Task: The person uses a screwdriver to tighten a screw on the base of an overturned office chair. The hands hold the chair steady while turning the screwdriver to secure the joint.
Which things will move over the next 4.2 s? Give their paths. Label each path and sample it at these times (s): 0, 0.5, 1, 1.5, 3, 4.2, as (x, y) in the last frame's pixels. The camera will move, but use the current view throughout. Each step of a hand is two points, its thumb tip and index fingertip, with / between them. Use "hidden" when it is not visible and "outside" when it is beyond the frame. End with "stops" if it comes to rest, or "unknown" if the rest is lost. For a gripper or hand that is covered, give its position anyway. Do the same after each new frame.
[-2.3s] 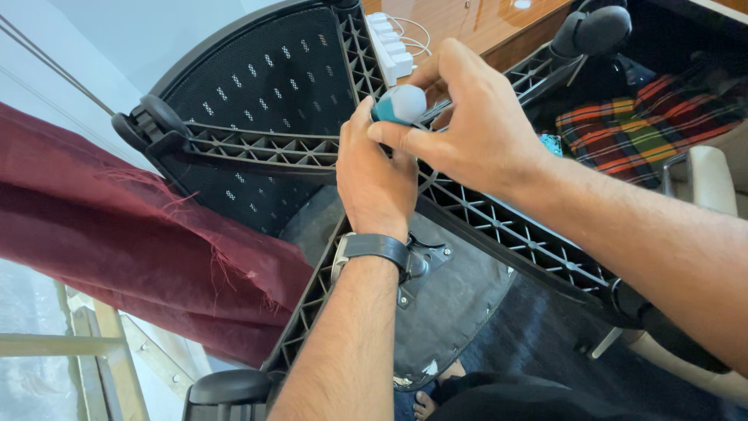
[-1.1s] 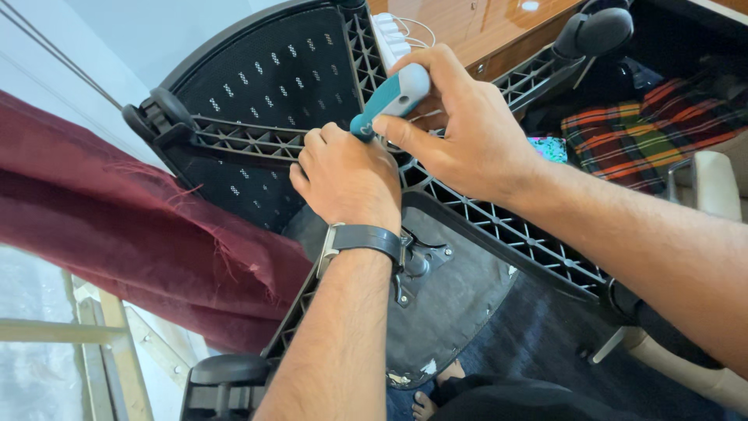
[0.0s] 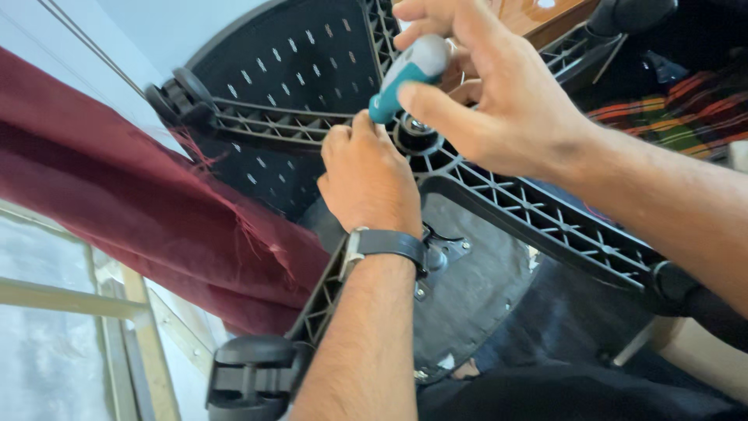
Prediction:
teal and grey screwdriver: (406, 82) (405, 80) (394, 76) (400, 74) (388, 74) (380, 76)
right hand: (407, 92)/(405, 14) (416, 109)/(412, 53) (388, 104)/(382, 58) (392, 97)/(391, 49) (399, 89)/(392, 50) (398, 91)/(385, 34)

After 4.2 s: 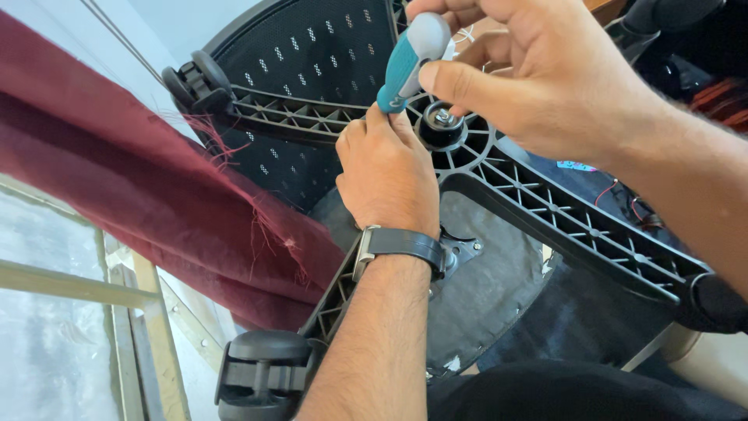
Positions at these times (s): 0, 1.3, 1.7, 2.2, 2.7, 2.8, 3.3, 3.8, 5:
right hand: (432, 81)/(421, 21) (436, 79)/(432, 31) (428, 73)/(428, 30) (427, 77)/(437, 42) (424, 77)/(441, 29) (423, 75)/(442, 30) (418, 69)/(429, 25) (422, 72)/(436, 24) (426, 80)/(416, 37)

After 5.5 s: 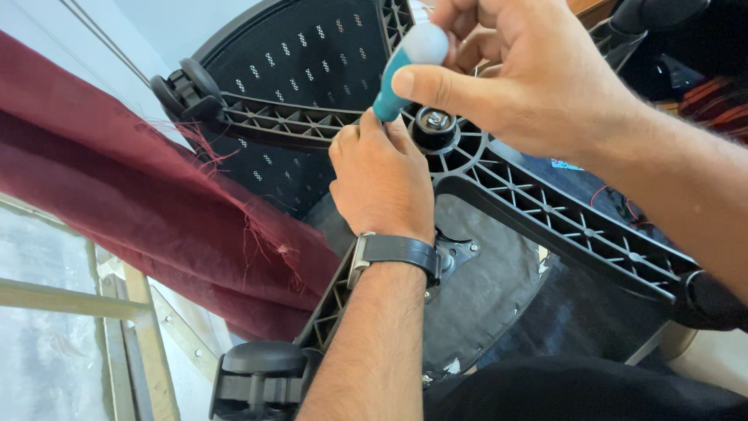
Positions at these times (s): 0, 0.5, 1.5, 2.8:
right hand: (407, 80)/(413, 34) (419, 74)/(411, 16) (407, 86)/(403, 25) (419, 84)/(408, 34)

